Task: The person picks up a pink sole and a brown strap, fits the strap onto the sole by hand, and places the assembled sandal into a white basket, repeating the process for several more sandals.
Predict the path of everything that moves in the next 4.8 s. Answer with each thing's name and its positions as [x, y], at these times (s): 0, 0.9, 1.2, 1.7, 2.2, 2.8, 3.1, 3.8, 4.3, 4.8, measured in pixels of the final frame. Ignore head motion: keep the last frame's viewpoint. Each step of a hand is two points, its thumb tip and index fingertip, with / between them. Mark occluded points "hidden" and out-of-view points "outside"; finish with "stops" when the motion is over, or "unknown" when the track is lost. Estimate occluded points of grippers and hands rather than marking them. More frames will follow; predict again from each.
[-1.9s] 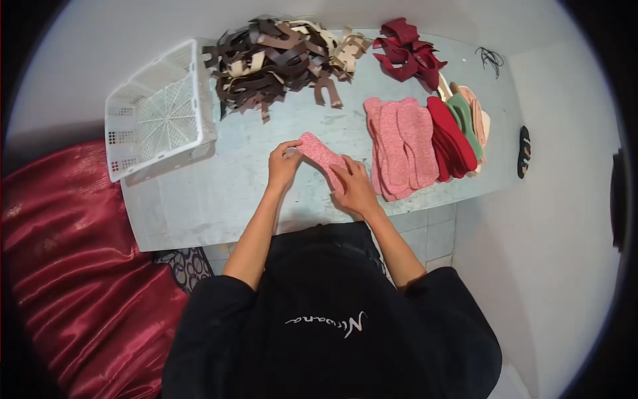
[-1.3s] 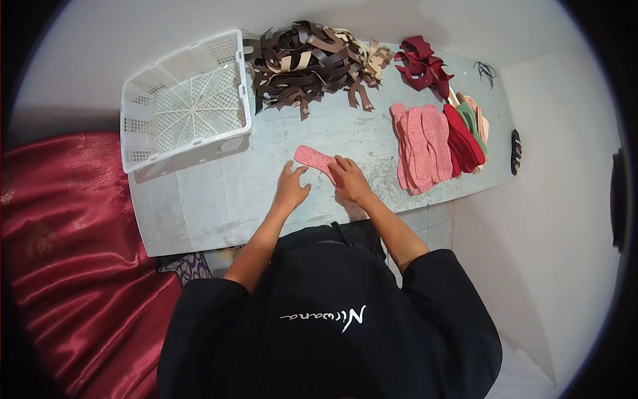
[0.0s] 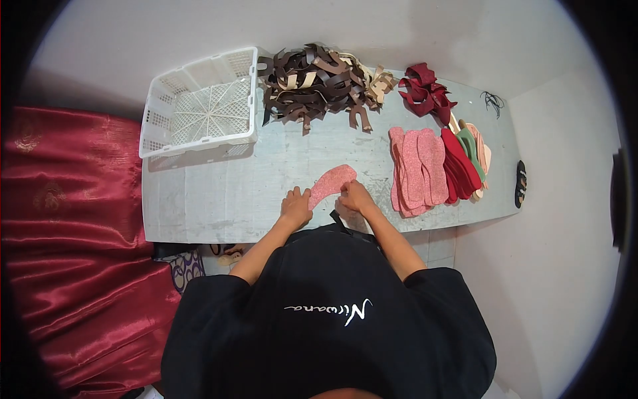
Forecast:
pink speckled sole: [328, 185] [322, 168] [321, 167] [321, 167] [321, 167] [322, 174] [321, 170] [333, 173] [347, 171] [339, 176]
dark brown H-shaped strap: hidden hidden hidden [326, 99] [323, 134] [328, 144] [333, 133] [344, 145] [355, 145] [345, 147]
left hand: [306, 211]/[308, 193] [319, 181]/[312, 167] [311, 141]/[310, 131] [319, 104]/[321, 91] [314, 129]/[314, 112] [319, 161]/[306, 152] [322, 152]/[316, 141] [334, 153]/[336, 143] [303, 145]/[345, 143] [334, 156]/[344, 158]
right hand: [343, 199]/[344, 192] [321, 183]/[322, 168] [331, 141]/[335, 127] [334, 114]/[336, 99] [336, 147]/[335, 144] [328, 161]/[330, 157] [333, 150]/[333, 145] [357, 148]/[364, 131] [357, 153]/[362, 154] [341, 164]/[347, 150]

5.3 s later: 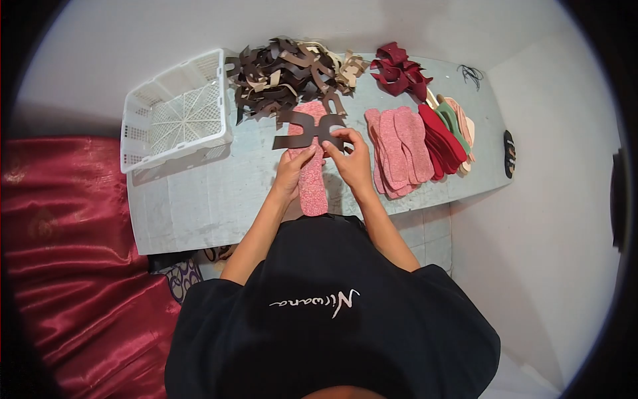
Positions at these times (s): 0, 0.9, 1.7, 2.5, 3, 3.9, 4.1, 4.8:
dark brown H-shaped strap: [316, 131] [298, 134] [312, 135] [309, 139] stops
left hand: [312, 145]/[318, 142] [309, 146]/[309, 145] [317, 150]/[311, 138] [303, 153]/[297, 144] [302, 152]/[293, 150] [298, 151]/[284, 134] [302, 150]/[295, 136] [307, 145]/[307, 139]
right hand: [325, 145]/[333, 136] [336, 143]/[336, 140] [322, 148]/[320, 144] [322, 148]/[318, 145] [315, 150]/[320, 143] [313, 154]/[320, 132] [314, 152]/[321, 131] [314, 150]/[316, 143]

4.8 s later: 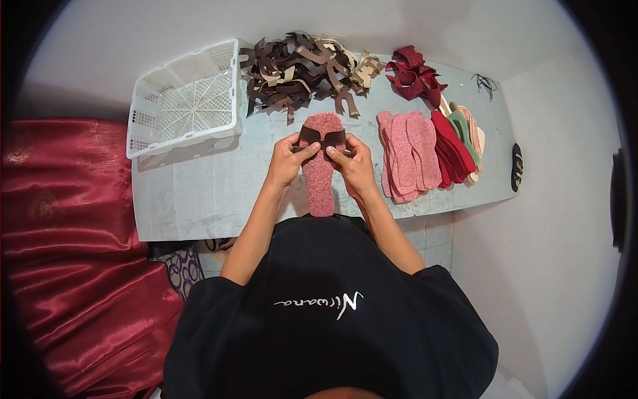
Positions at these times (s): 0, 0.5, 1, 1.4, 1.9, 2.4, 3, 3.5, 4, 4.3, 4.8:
pink speckled sole: [319, 164] [323, 164] [326, 166] [326, 170] [322, 146] [322, 137] [339, 132] [342, 132] [334, 136] [321, 131] [298, 145]
dark brown H-shaped strap: [322, 143] [320, 143] [316, 141] [314, 145] [298, 129] [295, 133] [310, 133] [314, 140] [316, 162] [312, 158] [299, 176]
left hand: [320, 145]/[320, 138] [315, 143]/[317, 139] [315, 145]/[314, 122] [313, 149]/[312, 127] [299, 133]/[295, 122] [293, 134]/[285, 126] [305, 138]/[303, 127] [312, 141]/[281, 116] [310, 167]/[305, 151] [311, 160]/[308, 149] [301, 177]/[290, 168]
right hand: [326, 151]/[329, 143] [328, 145]/[330, 143] [326, 143]/[327, 136] [323, 150]/[321, 140] [328, 151]/[322, 138] [306, 141]/[306, 137] [327, 139]/[319, 135] [331, 143]/[327, 141] [325, 157]/[322, 153] [326, 152]/[326, 147] [314, 165]/[313, 158]

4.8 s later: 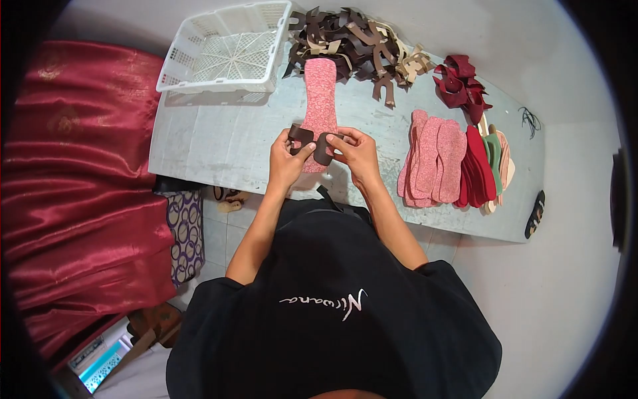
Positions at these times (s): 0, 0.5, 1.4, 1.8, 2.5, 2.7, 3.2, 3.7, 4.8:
pink speckled sole: [320, 114] [322, 115] [260, 110] [221, 91] [252, 44] [260, 48] [266, 50] [264, 47] [264, 54]
dark brown H-shaped strap: [313, 145] [317, 145] [255, 134] [219, 115] [248, 60] [255, 63] [262, 61] stops
left hand: [315, 146]/[306, 135] [316, 146]/[314, 138] [252, 135]/[252, 125] [216, 116]/[217, 107] [248, 61]/[249, 61] [256, 64]/[255, 65] [256, 62]/[254, 61] [255, 62]/[254, 53] [268, 74]/[267, 65]
right hand: [330, 137]/[332, 131] [332, 138]/[333, 132] [265, 130]/[270, 124] [224, 109]/[235, 99] [249, 57]/[260, 45] [253, 59]/[267, 49] [269, 62]/[276, 53] [266, 56]/[269, 53] [314, 107]/[316, 101]

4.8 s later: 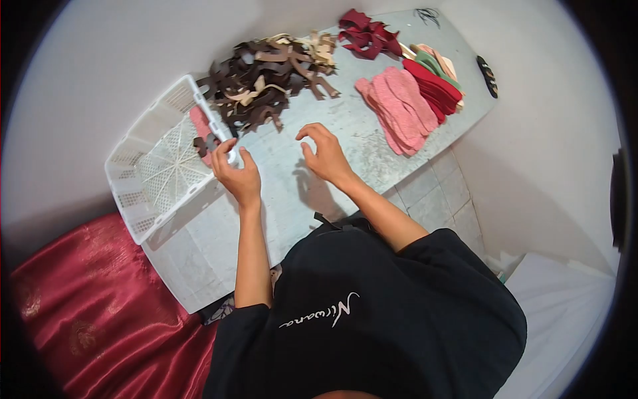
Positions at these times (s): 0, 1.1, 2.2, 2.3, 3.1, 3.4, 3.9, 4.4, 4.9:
pink speckled sole: [381, 112] [383, 105] [297, 161] [297, 159] [303, 150] [320, 138] stops
brown H-shaped strap: [315, 79] [315, 79] [315, 79] [315, 79] [315, 79] [315, 79] [315, 79] [313, 78] [319, 97]
left hand: [242, 149]/[235, 143] [350, 148]/[346, 145] [299, 173]/[295, 169] [299, 174]/[292, 170] [306, 164]/[300, 166] [326, 154]/[316, 152] [333, 149]/[317, 145] [329, 118]/[318, 109] [321, 118]/[319, 111]
right hand: [306, 145]/[303, 139] [386, 130]/[389, 113] [307, 184]/[306, 168] [307, 178]/[306, 162] [317, 165]/[314, 154] [337, 155]/[332, 144] [354, 150]/[346, 137] [341, 111]/[338, 95] [349, 117]/[344, 107]

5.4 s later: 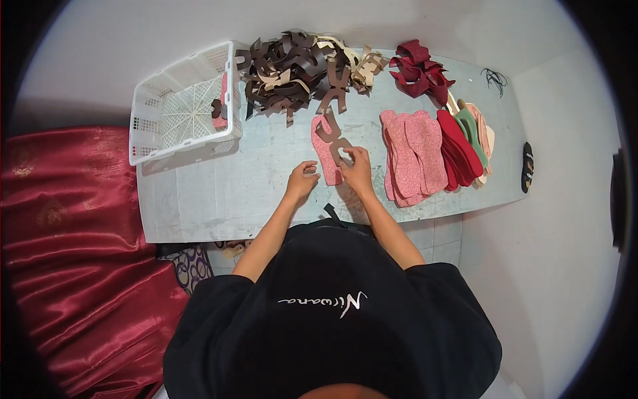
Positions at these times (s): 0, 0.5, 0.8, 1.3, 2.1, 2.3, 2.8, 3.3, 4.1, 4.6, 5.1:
pink speckled sole: [325, 151] [325, 151] [325, 151] [325, 151] [327, 150] [328, 148] [322, 162] [306, 169] [316, 168] [320, 167] [332, 163]
brown H-shaped strap: [334, 140] [327, 154] [332, 139] [329, 134] [327, 134] [324, 131] [325, 140] [309, 145] [319, 141] [322, 142] [336, 137]
left hand: [319, 175]/[317, 162] [323, 171]/[323, 164] [294, 150]/[294, 149] [311, 136]/[305, 124] [319, 136]/[308, 130] [313, 130]/[303, 121] [310, 154]/[328, 156] [309, 154]/[308, 146] [323, 158]/[320, 149] [327, 157]/[323, 146] [318, 150]/[314, 137]
right hand: [342, 164]/[345, 153] [339, 174]/[337, 163] [347, 163]/[340, 157] [354, 145]/[348, 140] [330, 136]/[337, 127] [333, 131]/[341, 127] [336, 147]/[340, 146] [323, 174]/[326, 155] [337, 165]/[337, 149] [331, 166]/[332, 151] [344, 150]/[345, 149]

